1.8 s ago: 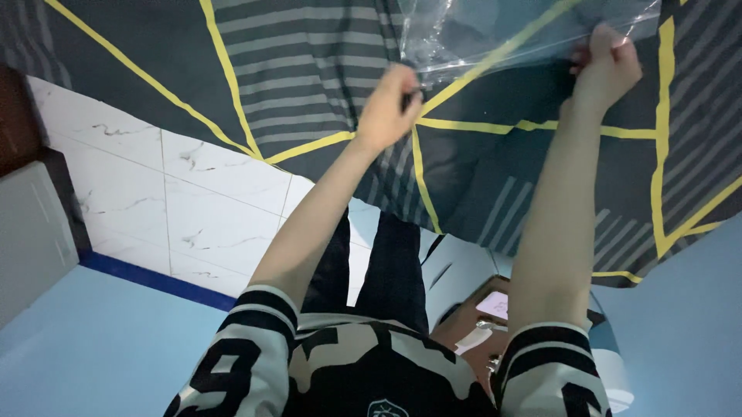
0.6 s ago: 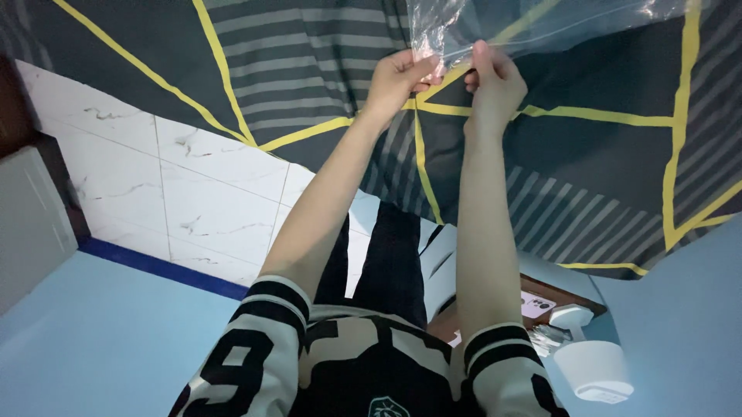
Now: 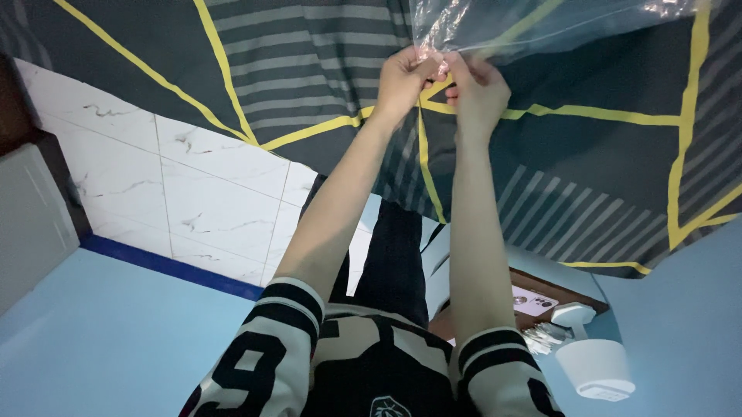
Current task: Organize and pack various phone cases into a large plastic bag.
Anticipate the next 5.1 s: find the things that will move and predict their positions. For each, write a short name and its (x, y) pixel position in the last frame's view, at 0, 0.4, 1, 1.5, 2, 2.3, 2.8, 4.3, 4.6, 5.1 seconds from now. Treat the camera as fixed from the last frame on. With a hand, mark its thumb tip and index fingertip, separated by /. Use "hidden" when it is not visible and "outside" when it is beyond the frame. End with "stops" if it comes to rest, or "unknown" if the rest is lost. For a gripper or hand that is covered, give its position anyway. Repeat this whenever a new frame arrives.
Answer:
translucent plastic zip bag with phone cases: (533, 21) (533, 20) (529, 22) (526, 17) (534, 17) (529, 17) (548, 22) hidden hidden (35, 311)
left hand: (438, 62)/(442, 56) (435, 56)/(440, 57) (436, 57)/(440, 57) (436, 58)/(440, 58) (433, 65)/(436, 64) (433, 68)/(436, 69) (429, 90)/(431, 87) outside (40, 125)/(133, 28) (92, 279)/(122, 215)
right hand: (456, 57)/(464, 62) (457, 55)/(458, 50) (480, 45)/(478, 37) (553, 33)/(554, 18) (686, 8)/outside (693, 10)/(699, 3) (519, 49)/(543, 11) outside unknown

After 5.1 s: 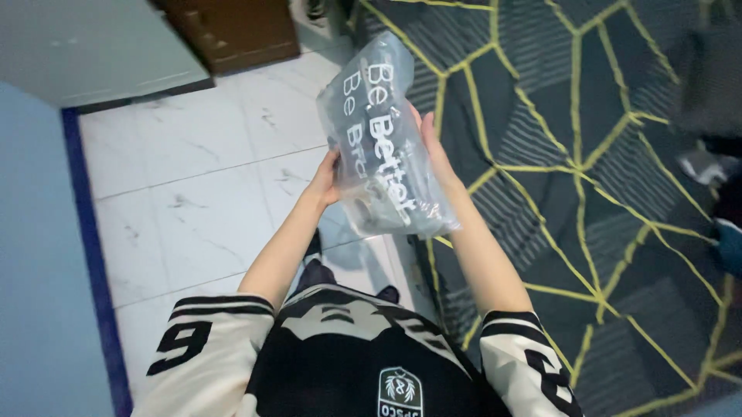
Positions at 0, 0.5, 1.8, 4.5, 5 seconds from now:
translucent plastic zip bag with phone cases: (380, 139) (329, 169) (331, 96) (327, 115) (333, 105)
left hand: (340, 143)/(365, 144) (306, 167)/(326, 166) (335, 151)/(330, 143) (327, 137)/(320, 135) unknown
right hand: (430, 114)/(396, 100) (399, 154)/(367, 145) (368, 148)/(377, 116) unknown

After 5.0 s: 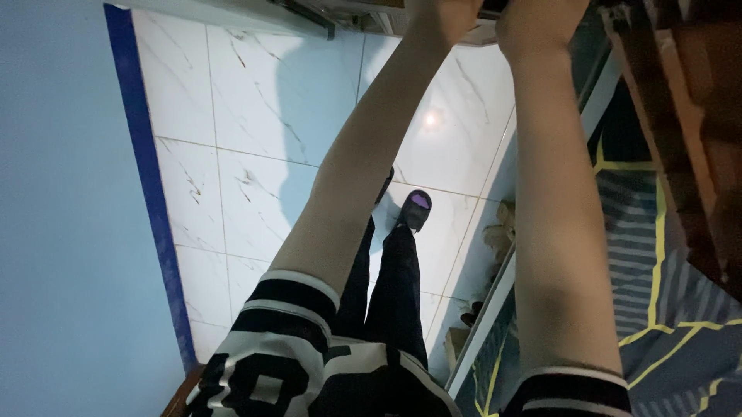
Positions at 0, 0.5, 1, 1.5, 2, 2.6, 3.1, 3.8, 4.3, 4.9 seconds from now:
translucent plastic zip bag with phone cases: (540, 28) (732, 110) hidden hidden hidden hidden hidden hidden hidden hidden
brown wooden cabinet door: (690, 127) (690, 127) outside outside outside outside outside outside outside outside
right hand: (521, 1)/(525, 6) (548, 57)/outside unknown

